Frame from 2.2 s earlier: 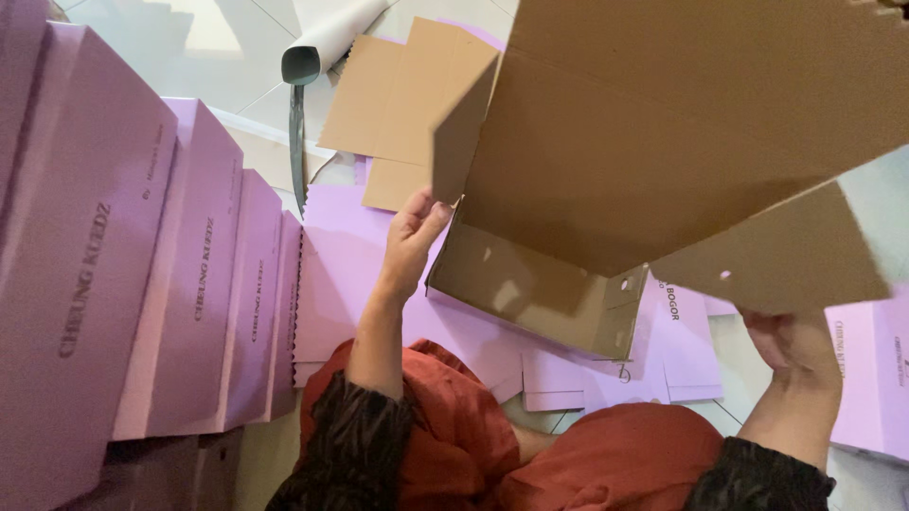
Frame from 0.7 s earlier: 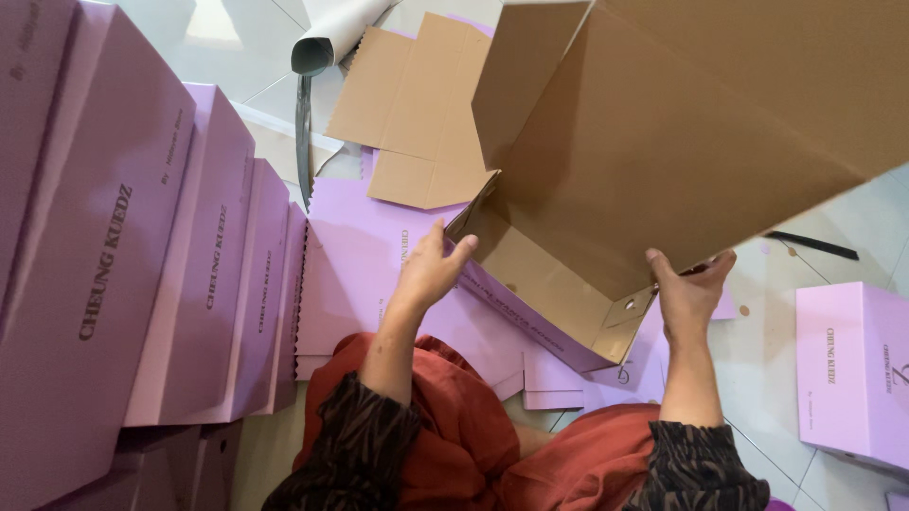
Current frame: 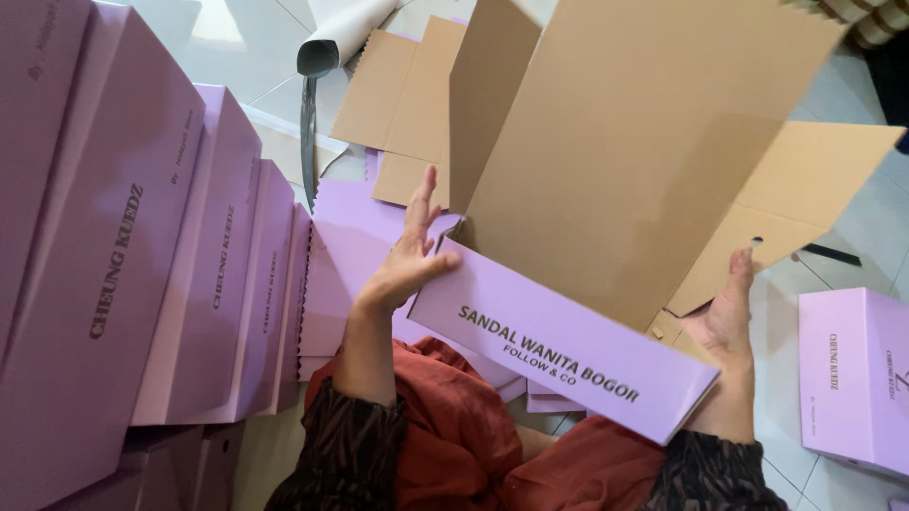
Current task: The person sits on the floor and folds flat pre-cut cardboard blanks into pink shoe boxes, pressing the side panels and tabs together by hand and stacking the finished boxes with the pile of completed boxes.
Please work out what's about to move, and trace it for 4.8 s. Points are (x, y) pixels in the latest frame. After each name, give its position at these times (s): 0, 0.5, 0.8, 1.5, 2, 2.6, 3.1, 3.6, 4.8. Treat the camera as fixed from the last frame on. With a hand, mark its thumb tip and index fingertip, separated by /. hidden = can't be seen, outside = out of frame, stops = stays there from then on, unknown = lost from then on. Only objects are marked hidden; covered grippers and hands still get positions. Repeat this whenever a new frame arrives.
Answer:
pink cardboard shoe box: (596, 241) (596, 239) (600, 242) (593, 279) (535, 389) (515, 405) (505, 484) (489, 505) (518, 422)
left hand: (458, 255)/(431, 172) (434, 224)/(406, 188) (427, 233)/(440, 180) (370, 270)/(411, 199) (362, 400)/(372, 397) (351, 407)/(356, 395) (351, 408)/(362, 396) outside/(366, 434) outside/(316, 391)
right hand: (748, 252)/(700, 224) (732, 269)/(682, 253) (738, 276)/(682, 254) (733, 329)/(669, 297) (714, 458)/(668, 395) (655, 410)/(651, 390) (633, 436)/(620, 411) (599, 438)/(586, 395) outside/(707, 404)

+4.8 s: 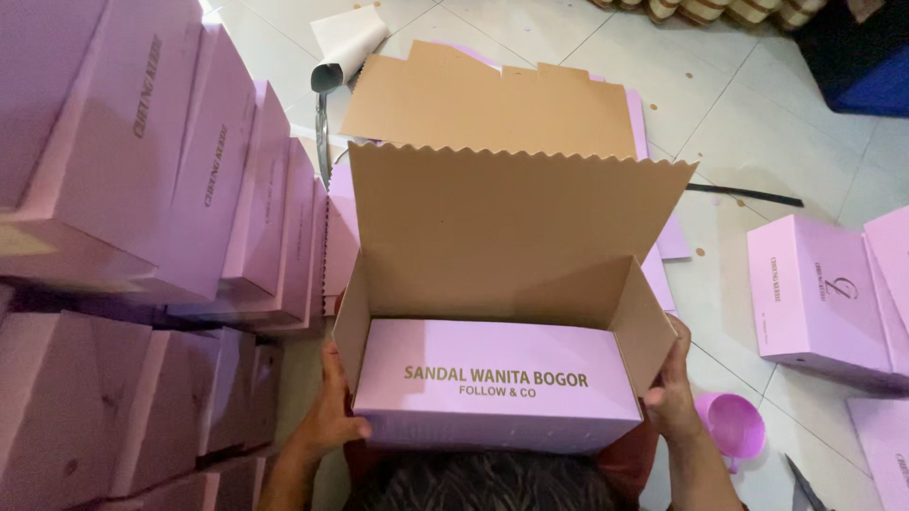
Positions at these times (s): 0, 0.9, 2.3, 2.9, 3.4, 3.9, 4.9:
pink cardboard shoe box: (500, 334) (511, 358) (497, 425) (520, 219) (531, 219) (530, 219) (528, 188)
left hand: (370, 432)/(338, 333) (398, 422)/(425, 371) (367, 444)/(371, 335) (438, 186)/(402, 108) (446, 222)/(435, 144) (434, 229)/(436, 159) (443, 194)/(422, 141)
right hand: (652, 393)/(657, 310) (592, 431)/(578, 365) (628, 422)/(620, 365) (635, 219)/(661, 164) (621, 221)/(651, 157) (628, 227)/(654, 157) (619, 232)/(650, 155)

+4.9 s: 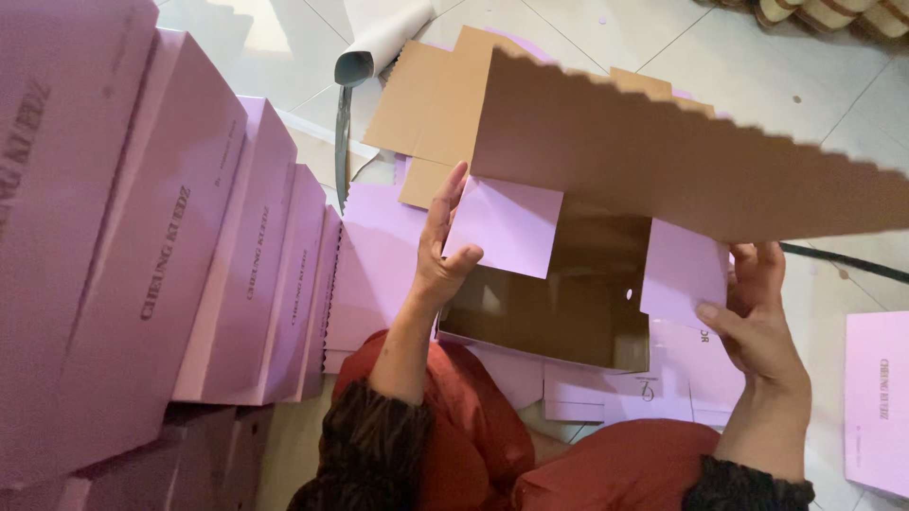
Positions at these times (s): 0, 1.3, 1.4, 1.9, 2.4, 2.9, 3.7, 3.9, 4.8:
pink cardboard shoe box: (589, 248) (602, 227) (608, 233) (632, 293) (574, 400) (563, 438) (535, 452) (535, 440) (539, 471)
left hand: (482, 253)/(461, 170) (489, 236)/(485, 195) (480, 241)/(492, 193) (495, 209)/(522, 164) (441, 314)/(465, 312) (428, 335)/(423, 290) (429, 316)/(427, 305) (431, 314)/(430, 298) (443, 374)/(430, 340)
right hand: (696, 315)/(756, 225) (697, 268)/(727, 241) (713, 270)/(746, 234) (804, 241)/(803, 187) (715, 347)/(734, 306) (696, 426)/(723, 322) (655, 382)/(659, 369) (655, 375)/(679, 346) (683, 414)/(661, 399)

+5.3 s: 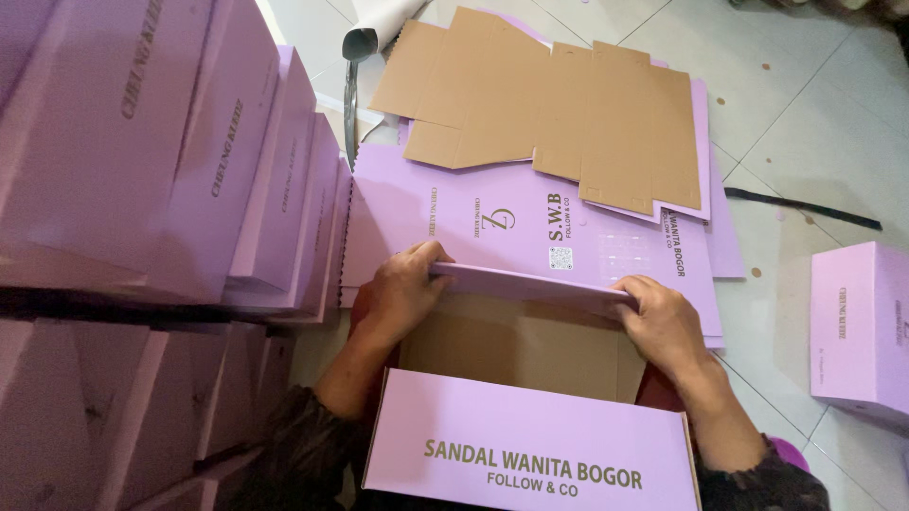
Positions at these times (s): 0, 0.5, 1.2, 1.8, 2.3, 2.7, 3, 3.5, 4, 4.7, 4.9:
pink cardboard shoe box: (528, 383) (531, 396) (590, 387) (643, 381) (591, 390) (566, 395) (544, 394) (516, 375) (530, 354) (523, 365) (526, 371)
left hand: (452, 281)/(444, 264) (432, 352)/(413, 259) (405, 392)/(423, 301) (472, 432)/(464, 314) (464, 391)/(421, 302) (519, 442)/(587, 350) (516, 401)/(592, 313) (462, 375)/(513, 283) (442, 312)/(509, 216) (491, 368)/(563, 296) (497, 377)/(571, 317)
right hand: (614, 308)/(611, 291) (668, 374)/(672, 362) (744, 432)/(767, 437) (777, 425)/(802, 427) (747, 470)/(755, 455) (685, 467)/(710, 453) outside/(759, 452) outside/(663, 418) outside/(642, 429) (621, 483)/(664, 384) (624, 475)/(678, 399)

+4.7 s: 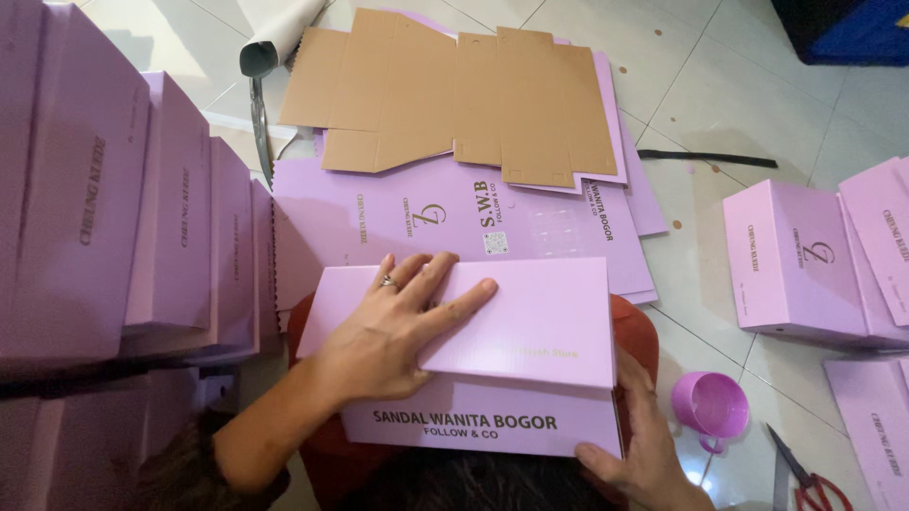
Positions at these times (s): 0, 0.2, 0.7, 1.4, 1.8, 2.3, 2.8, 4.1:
pink cardboard shoe box: (469, 355) (475, 360) (483, 371) (495, 344) (539, 334) (585, 336) (601, 328) (568, 318)
left hand: (436, 365)/(490, 281) (445, 372)/(500, 300) (468, 370)/(518, 323) (390, 446)/(347, 295) (444, 436)/(371, 328) (537, 464)/(513, 383) (550, 457)/(541, 358) (474, 396)/(453, 250)
right hand: (580, 448)/(606, 346) (584, 440)/(623, 357) (603, 453)/(623, 361) (622, 401)/(618, 338) (641, 407)/(669, 320) (673, 365)/(699, 268) (673, 365)/(714, 269) (629, 409)/(615, 295)

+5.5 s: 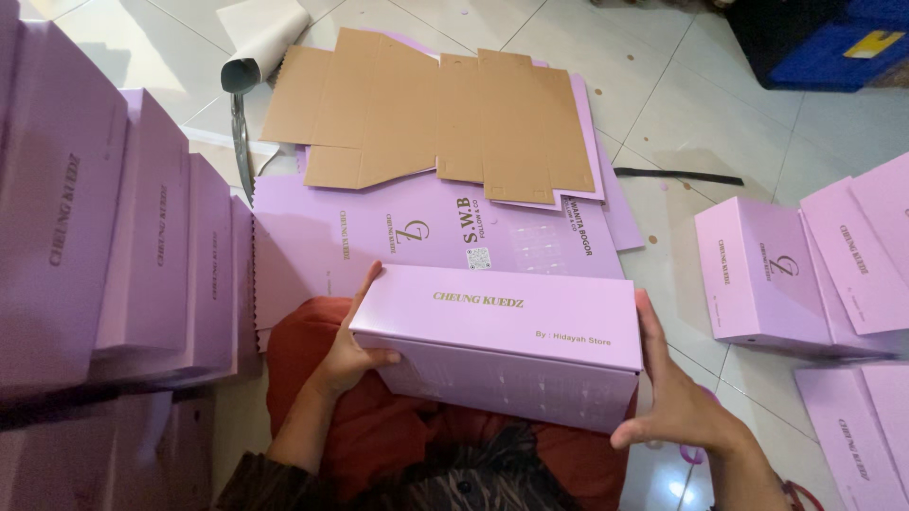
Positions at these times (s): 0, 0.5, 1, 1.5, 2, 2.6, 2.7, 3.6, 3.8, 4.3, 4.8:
pink cardboard shoe box: (497, 341) (650, 261) (822, 261) (800, 265) (774, 241) (774, 241) (774, 241) (774, 241) (774, 241) hidden hidden
flat brown cardboard box blank: (433, 119) (433, 119) (433, 119) (433, 119) (433, 119) (436, 118) (435, 118) (424, 170) (431, 188) (445, 211) (443, 204)
left hand: (404, 364)/(374, 266) (385, 323)/(361, 263) (374, 322)/(363, 280) (368, 324)/(363, 284) (390, 292)/(385, 262) (422, 257)/(415, 235) (427, 259)/(421, 237) (411, 238)/(373, 202) (391, 234)/(365, 192) (352, 220)/(356, 200) (385, 217)/(377, 234)
right hand: (604, 423)/(641, 290) (676, 373)/(802, 288) (792, 331)/(843, 293) (763, 317)/(787, 289) (725, 289)/(749, 253) (482, 221)/(489, 172) (482, 217)/(488, 181) (442, 237)/(439, 235) (543, 193)/(559, 172) (583, 233)/(593, 233) (539, 252)/(547, 235)

